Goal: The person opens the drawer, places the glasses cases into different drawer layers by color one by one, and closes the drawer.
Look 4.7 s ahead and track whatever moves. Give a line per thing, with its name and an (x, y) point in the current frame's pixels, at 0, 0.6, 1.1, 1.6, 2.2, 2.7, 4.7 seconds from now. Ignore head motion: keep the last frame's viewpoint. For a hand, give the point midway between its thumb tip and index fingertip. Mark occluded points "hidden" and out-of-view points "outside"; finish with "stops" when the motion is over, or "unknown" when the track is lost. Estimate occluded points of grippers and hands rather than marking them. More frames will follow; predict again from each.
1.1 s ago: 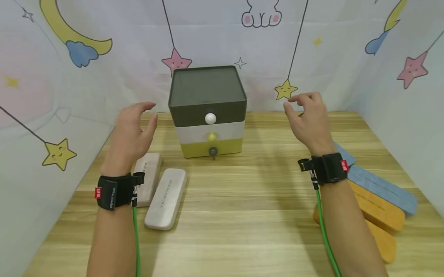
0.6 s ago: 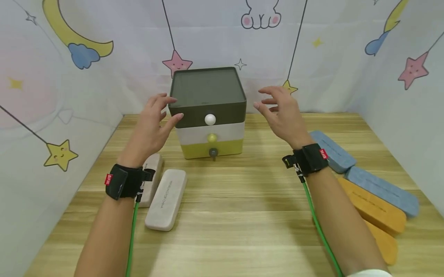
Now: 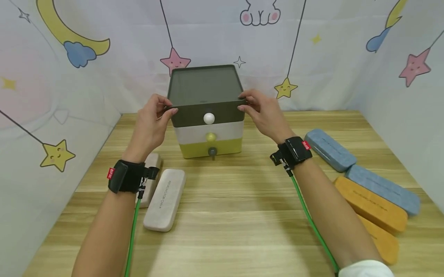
three-tier drawer box with dark green top: (207, 111) (210, 112) (215, 115) (226, 120) (235, 123) (244, 126) (250, 128)
yellow drawer with dark knob: (212, 148) (213, 150) (218, 153) (227, 159) (235, 163) (242, 166) (261, 170)
left hand: (171, 109) (172, 111) (177, 114) (187, 118) (196, 121) (204, 125) unknown
right hand: (235, 104) (239, 106) (246, 110) (259, 116) (269, 120) (280, 124) (281, 127)

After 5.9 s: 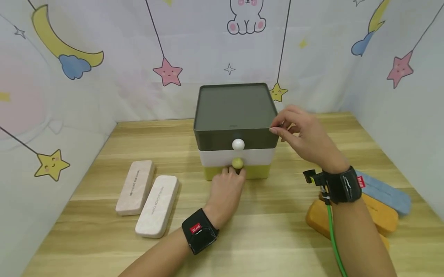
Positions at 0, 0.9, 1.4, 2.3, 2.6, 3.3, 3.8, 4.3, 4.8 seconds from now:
yellow drawer with dark knob: (246, 172) (240, 176) (239, 181) (240, 188) (240, 190) (241, 196) (240, 199) stops
left hand: (234, 176) (235, 180) (236, 190) (239, 204) (238, 207) (238, 222) (238, 227) (237, 230) (232, 230)

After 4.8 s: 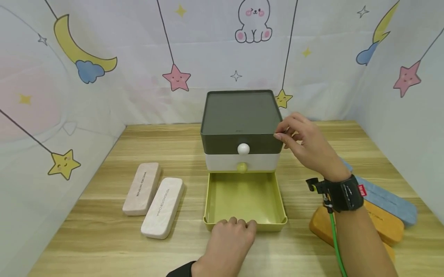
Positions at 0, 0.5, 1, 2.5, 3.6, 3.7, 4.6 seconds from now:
white glasses case: (162, 207) (162, 207) (162, 207) (163, 207) (165, 202) (166, 200) (176, 194)
left hand: (236, 232) (228, 216) (195, 190) (170, 200) (171, 193) (171, 191) (184, 191)

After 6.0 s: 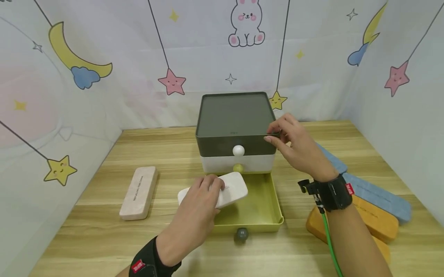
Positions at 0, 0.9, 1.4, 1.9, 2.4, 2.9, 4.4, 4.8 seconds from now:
white glasses case: (213, 193) (235, 193) (238, 193) (239, 192) stops
left hand: (216, 198) (235, 197) (237, 196) (238, 192) (236, 188) (235, 189) (237, 194) (237, 194)

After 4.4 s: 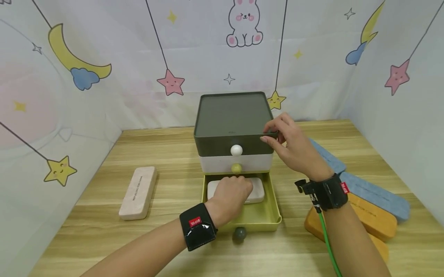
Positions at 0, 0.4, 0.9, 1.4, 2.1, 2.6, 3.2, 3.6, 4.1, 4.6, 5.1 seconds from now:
white glasses case: (236, 190) (236, 188) (235, 185) (235, 186) (234, 180) stops
left hand: (236, 194) (235, 193) (237, 194) (236, 200) (234, 195) (232, 192) (234, 194) (235, 196) (215, 191) (192, 187) (167, 179)

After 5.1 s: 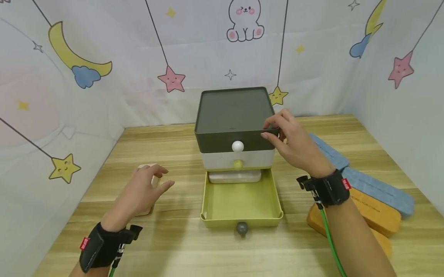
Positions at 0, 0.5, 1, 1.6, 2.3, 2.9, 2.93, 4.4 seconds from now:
pinkish-white glasses case: (142, 190) (142, 190) (142, 189) (144, 189) (146, 188) (151, 184) (152, 184) (187, 193)
left hand: (168, 176) (153, 178) (145, 181) (145, 183) (147, 183) (152, 181) (152, 181) (185, 197)

